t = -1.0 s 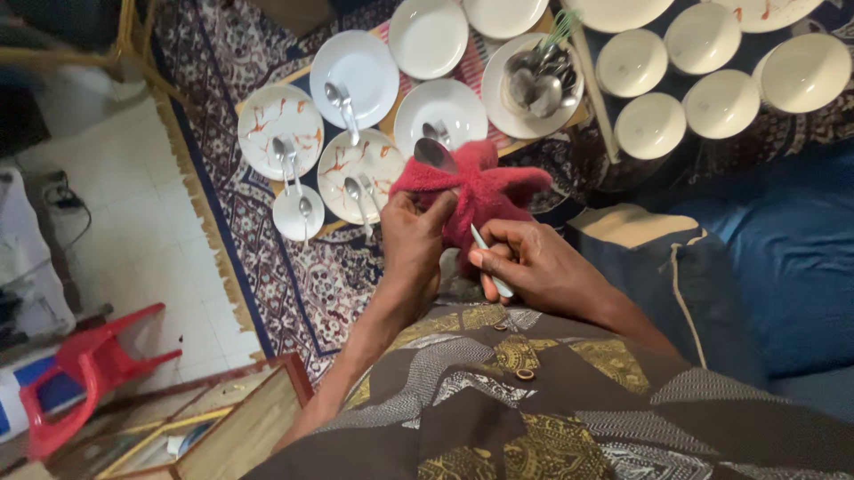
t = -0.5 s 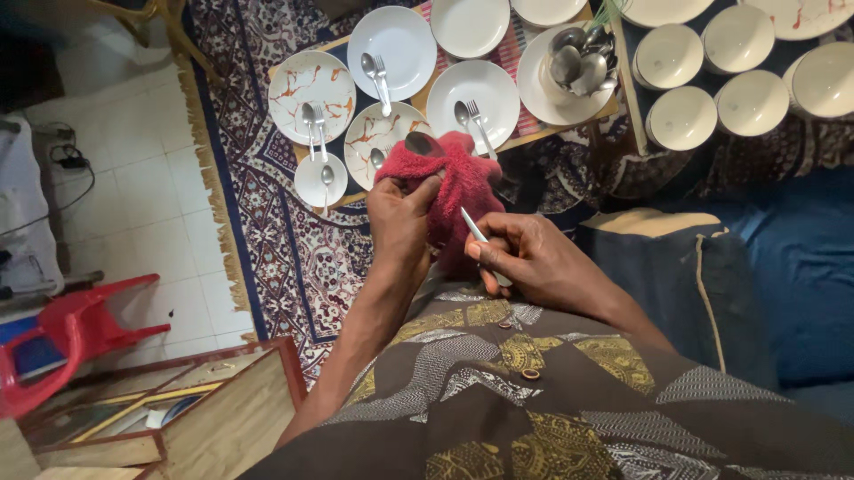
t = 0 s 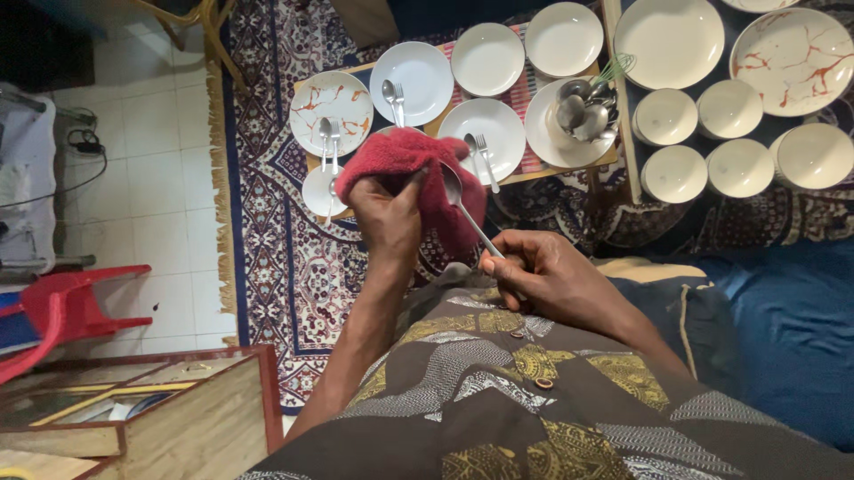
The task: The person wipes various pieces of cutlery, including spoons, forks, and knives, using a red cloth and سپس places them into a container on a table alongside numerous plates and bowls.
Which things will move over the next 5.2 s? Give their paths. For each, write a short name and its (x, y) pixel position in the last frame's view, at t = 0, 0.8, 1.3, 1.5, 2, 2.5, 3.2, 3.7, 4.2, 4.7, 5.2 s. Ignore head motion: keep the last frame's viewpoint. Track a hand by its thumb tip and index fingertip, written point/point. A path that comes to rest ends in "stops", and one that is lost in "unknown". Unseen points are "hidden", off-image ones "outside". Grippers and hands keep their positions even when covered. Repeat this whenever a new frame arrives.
red cloth: (416, 180) (520, 148) (476, 129) (502, 143) (539, 145) (547, 153) (560, 139) (553, 150) (536, 123) (516, 125) (526, 128)
large metal spoon: (472, 223) (521, 153) (535, 146) (537, 145) (673, 105) (771, 180) (745, 148) (577, 114) (539, 132) (553, 141) (550, 144)
left hand: (425, 170)/(418, 162) (496, 151)/(496, 138) (467, 102)/(460, 88) (475, 110)/(477, 98) (513, 122)/(511, 108) (513, 119)/(518, 112) (532, 109)/(533, 104) (536, 114)/(534, 113) (516, 110)/(517, 107) (508, 109)/(509, 99) (502, 110)/(497, 100)
right hand: (484, 261)/(488, 280) (549, 158)/(523, 190) (568, 186)/(559, 222) (579, 183)/(577, 217) (678, 146)/(655, 164) (755, 185)/(743, 187) (736, 165)/(720, 176) (611, 145)/(598, 143) (550, 176)/(555, 162) (573, 177)/(566, 186) (571, 184)/(567, 196)

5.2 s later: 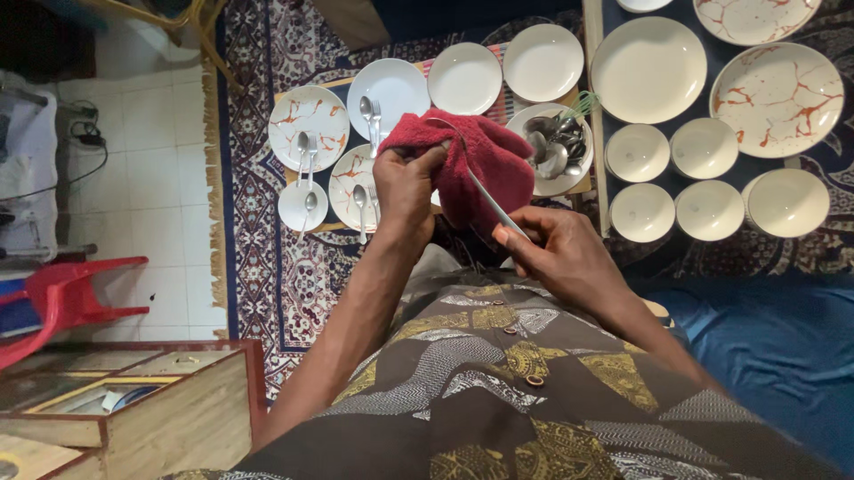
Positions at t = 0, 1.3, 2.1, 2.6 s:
red cloth: (467, 163) (455, 212) (449, 203) (423, 186)
large metal spoon: (480, 188) (464, 198) (539, 143) (441, 218)
left hand: (443, 144)/(439, 132) (461, 230)/(462, 217) (438, 202)/(437, 192) (401, 178)/(390, 170)
right hand: (498, 233)/(498, 241) (460, 165)/(464, 174) (535, 114)/(510, 129) (472, 257)/(486, 272)

